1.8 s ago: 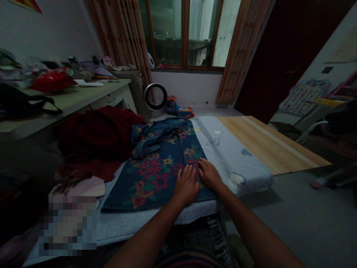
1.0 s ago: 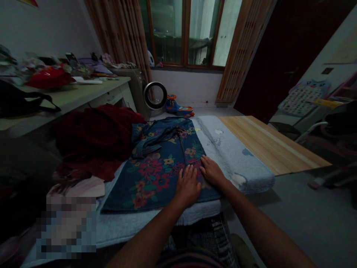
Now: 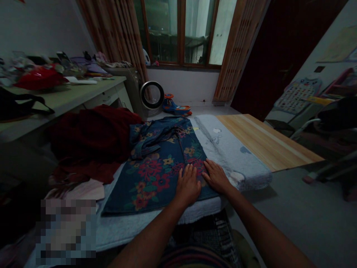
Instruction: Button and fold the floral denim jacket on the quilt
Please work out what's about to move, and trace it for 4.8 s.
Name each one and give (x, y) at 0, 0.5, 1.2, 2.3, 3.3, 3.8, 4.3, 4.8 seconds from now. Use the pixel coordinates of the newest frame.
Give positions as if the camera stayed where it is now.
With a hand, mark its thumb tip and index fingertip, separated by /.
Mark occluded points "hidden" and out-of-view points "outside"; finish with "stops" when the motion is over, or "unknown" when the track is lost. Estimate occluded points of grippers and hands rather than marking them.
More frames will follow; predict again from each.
left hand: (199, 181)/(197, 169) (195, 180)/(198, 174) (195, 182)/(198, 174) (194, 147)/(194, 146) (189, 145)/(189, 141) (189, 145)/(189, 140) (188, 143)/(184, 139) (186, 143)/(186, 138)
right hand: (203, 173)/(203, 163) (202, 171)/(198, 162) (198, 158)/(196, 154) (200, 144)/(198, 145) (198, 141)/(196, 144) (194, 142)/(191, 140) (190, 143)/(193, 138) (193, 142)/(189, 138)

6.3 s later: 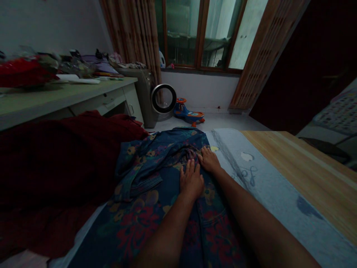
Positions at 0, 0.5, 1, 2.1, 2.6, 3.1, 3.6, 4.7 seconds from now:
right hand: (198, 156)/(201, 149) (202, 149)/(206, 145) (205, 141)/(206, 141) (201, 140)/(199, 138) (198, 139)/(200, 135) (197, 140)/(198, 135) (199, 140)/(199, 139) (197, 160)/(197, 154)

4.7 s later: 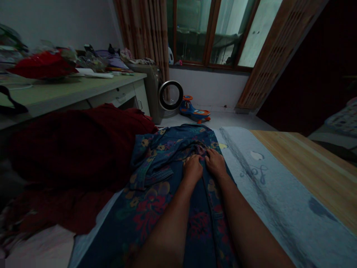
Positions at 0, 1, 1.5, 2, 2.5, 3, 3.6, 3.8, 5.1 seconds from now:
left hand: (197, 161)/(202, 158) (176, 154)/(171, 143) (184, 147)/(185, 137) (171, 149)/(169, 141) (161, 154)/(162, 146) (161, 141)/(160, 133) (170, 150)/(161, 138) (166, 142)/(159, 133) (176, 155)/(179, 154)
right hand: (206, 156)/(206, 150) (203, 157)/(200, 154) (202, 156)/(198, 151) (204, 156)/(197, 153) (206, 157)/(200, 153) (204, 157)/(199, 154) (203, 157)/(197, 153) (202, 155)/(198, 153) (207, 151)/(202, 151)

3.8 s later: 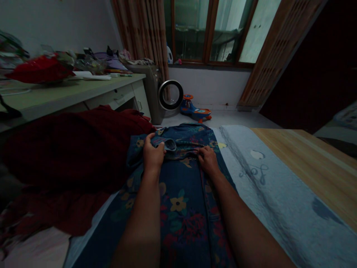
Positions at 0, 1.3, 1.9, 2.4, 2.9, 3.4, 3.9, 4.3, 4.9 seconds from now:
left hand: (162, 143)/(155, 134) (173, 156)/(176, 154) (178, 151)/(179, 141) (177, 154)/(177, 150) (183, 154)/(178, 143) (188, 153)/(178, 138) unknown

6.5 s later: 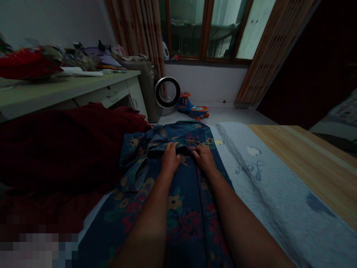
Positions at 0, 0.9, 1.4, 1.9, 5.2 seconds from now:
left hand: (177, 154)/(180, 144) (174, 153)/(178, 149) (174, 148)/(176, 143) (177, 157)/(177, 153) (185, 129)/(182, 131)

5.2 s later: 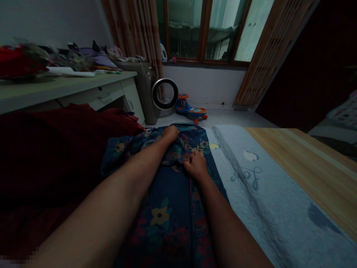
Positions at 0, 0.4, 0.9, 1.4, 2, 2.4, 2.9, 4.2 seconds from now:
left hand: (179, 132)/(176, 134) (181, 136)/(182, 132) (172, 160)/(178, 156) (166, 157)/(173, 153) (164, 162)/(169, 161) (159, 147)/(153, 136) (142, 148)/(150, 135) (155, 141)/(158, 138)
right hand: (187, 161)/(187, 164) (191, 159)/(188, 161) (193, 159)/(187, 158) (191, 159)/(186, 155) stops

